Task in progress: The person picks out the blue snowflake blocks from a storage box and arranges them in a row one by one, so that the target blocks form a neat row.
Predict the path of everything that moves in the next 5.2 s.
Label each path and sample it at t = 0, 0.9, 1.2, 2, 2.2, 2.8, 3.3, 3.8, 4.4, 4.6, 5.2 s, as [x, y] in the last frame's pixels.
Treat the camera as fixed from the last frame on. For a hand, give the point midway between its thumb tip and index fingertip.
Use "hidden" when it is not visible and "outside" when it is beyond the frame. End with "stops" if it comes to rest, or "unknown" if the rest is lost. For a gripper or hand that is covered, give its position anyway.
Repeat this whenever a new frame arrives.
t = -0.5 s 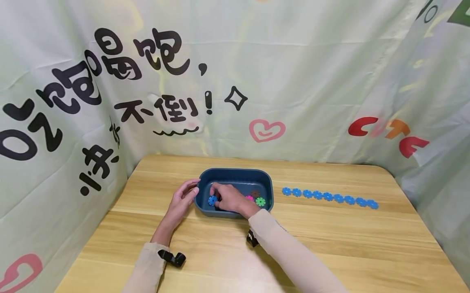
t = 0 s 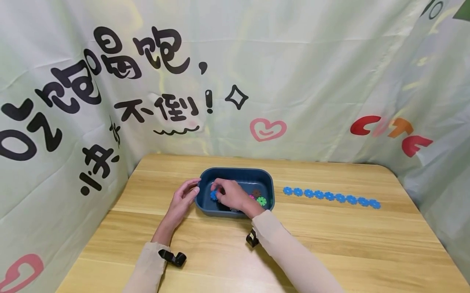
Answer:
blue snowflake block: [214, 195] [225, 188] [232, 187] [254, 186] [261, 185] [280, 185] [299, 181] [328, 178] [358, 179] [364, 181] [377, 187]
right hand: [217, 193] [227, 187] [234, 187] [255, 187] [263, 187] [283, 186] [302, 182] [332, 178] [364, 180] [369, 181] [381, 187]

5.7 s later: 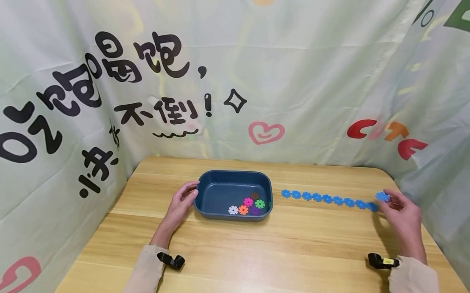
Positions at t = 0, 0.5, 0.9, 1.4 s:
blue snowflake block: [383, 197] [386, 203] [385, 207] [384, 208]
right hand: [386, 196] [393, 204] [393, 207] [392, 208]

